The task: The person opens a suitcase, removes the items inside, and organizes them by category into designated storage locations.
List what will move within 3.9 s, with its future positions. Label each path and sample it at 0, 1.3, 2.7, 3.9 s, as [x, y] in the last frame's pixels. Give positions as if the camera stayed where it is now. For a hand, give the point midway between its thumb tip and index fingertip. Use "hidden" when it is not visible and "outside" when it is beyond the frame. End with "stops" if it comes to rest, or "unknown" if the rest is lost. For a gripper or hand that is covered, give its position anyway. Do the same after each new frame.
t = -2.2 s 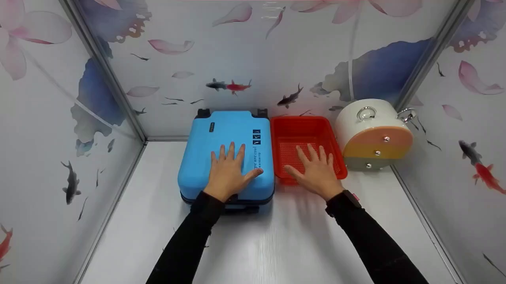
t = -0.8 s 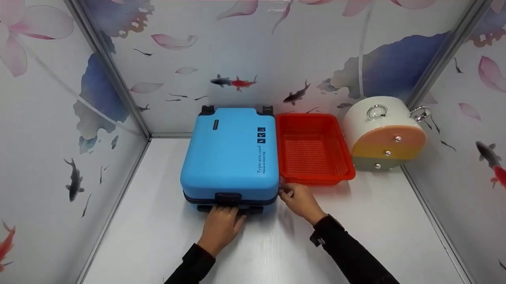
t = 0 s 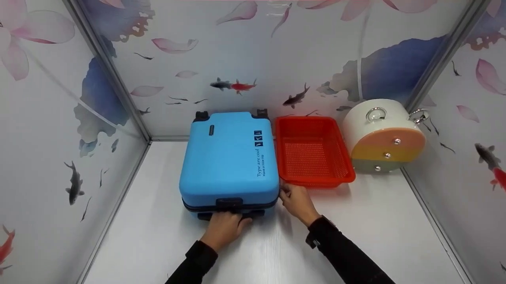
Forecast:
left hand: [247, 224] [249, 223] [251, 223] [210, 218]
right hand: [282, 190] [275, 211] [246, 171] [247, 172]

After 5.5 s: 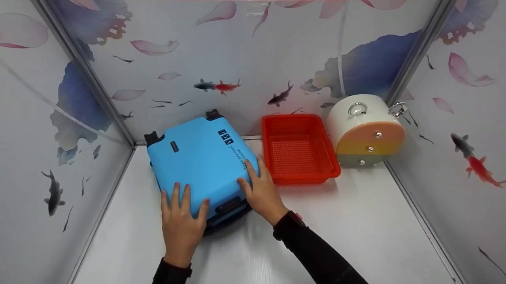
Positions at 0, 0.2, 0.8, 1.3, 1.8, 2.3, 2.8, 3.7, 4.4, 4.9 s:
left hand: [200, 192] [189, 178] [196, 176] [157, 155] [164, 167] [227, 206] [232, 209] [147, 202] [168, 164] [176, 173]
right hand: [244, 171] [235, 182] [237, 165] [210, 196] [234, 173] [233, 172] [234, 172] [234, 173] [233, 172] [241, 162]

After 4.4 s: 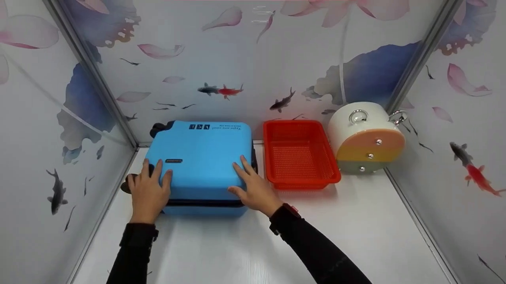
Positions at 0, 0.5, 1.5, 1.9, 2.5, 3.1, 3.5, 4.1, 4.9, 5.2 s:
left hand: [170, 166] [179, 175] [202, 173] unknown
right hand: [235, 175] [243, 165] [238, 166] [218, 183] [221, 178] [210, 188] [224, 175] [245, 174] [244, 202] [242, 206]

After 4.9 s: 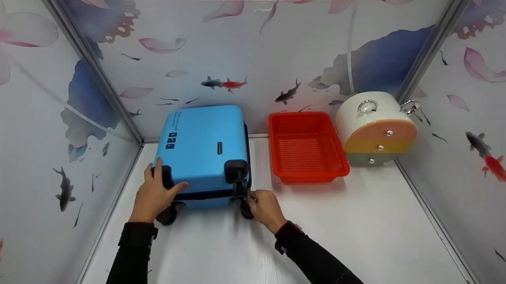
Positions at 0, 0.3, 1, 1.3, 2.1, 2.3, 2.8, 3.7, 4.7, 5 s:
left hand: [178, 171] [177, 171] [177, 171] [177, 171] [181, 175] [197, 194] [210, 205] [160, 209] [151, 177] [195, 176]
right hand: [251, 197] [249, 201] [213, 207] [212, 202] [227, 164] [226, 165] [226, 165] [227, 165] [235, 163] [239, 161]

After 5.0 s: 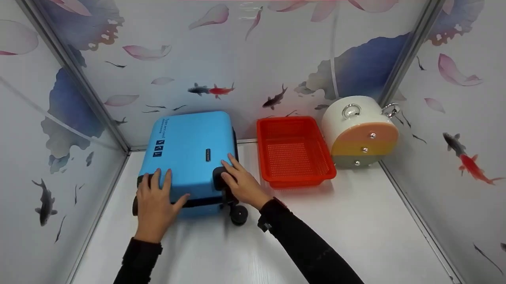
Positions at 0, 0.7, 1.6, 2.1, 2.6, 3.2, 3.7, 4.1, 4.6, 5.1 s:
blue hard-shell suitcase: [189, 163] [191, 161] [190, 156] [190, 157] [192, 154] [170, 155] [167, 165] [171, 171] stops
left hand: [183, 183] [195, 184] [200, 180] [198, 180] [171, 163] [115, 168] [113, 193] [121, 201] [166, 189] [225, 198]
right hand: [227, 166] [244, 171] [242, 164] [248, 176] [253, 184] [260, 182] [262, 182] [263, 184] [270, 186] [276, 181]

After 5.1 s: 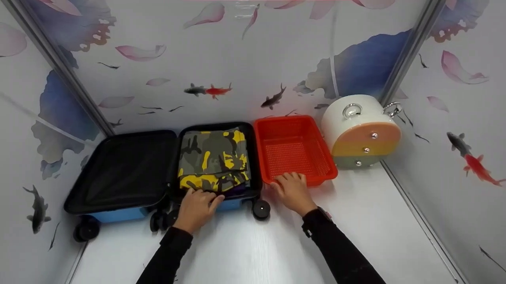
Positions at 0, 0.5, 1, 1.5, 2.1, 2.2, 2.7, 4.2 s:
blue hard-shell suitcase: [168, 174] [166, 177] [163, 187] [161, 192] stops
red plastic basket: [294, 151] [295, 154] [298, 166] [300, 173] stops
yellow and grey camouflage garment: [213, 160] [213, 160] [213, 160] [213, 160] [213, 160] [213, 160] [207, 182] [233, 175]
left hand: [224, 202] [225, 206] [223, 219] [222, 225] [197, 190] [189, 182] [188, 178] [218, 158]
right hand: [275, 184] [276, 191] [277, 204] [278, 213] [270, 188] [264, 182] [250, 173] [263, 168]

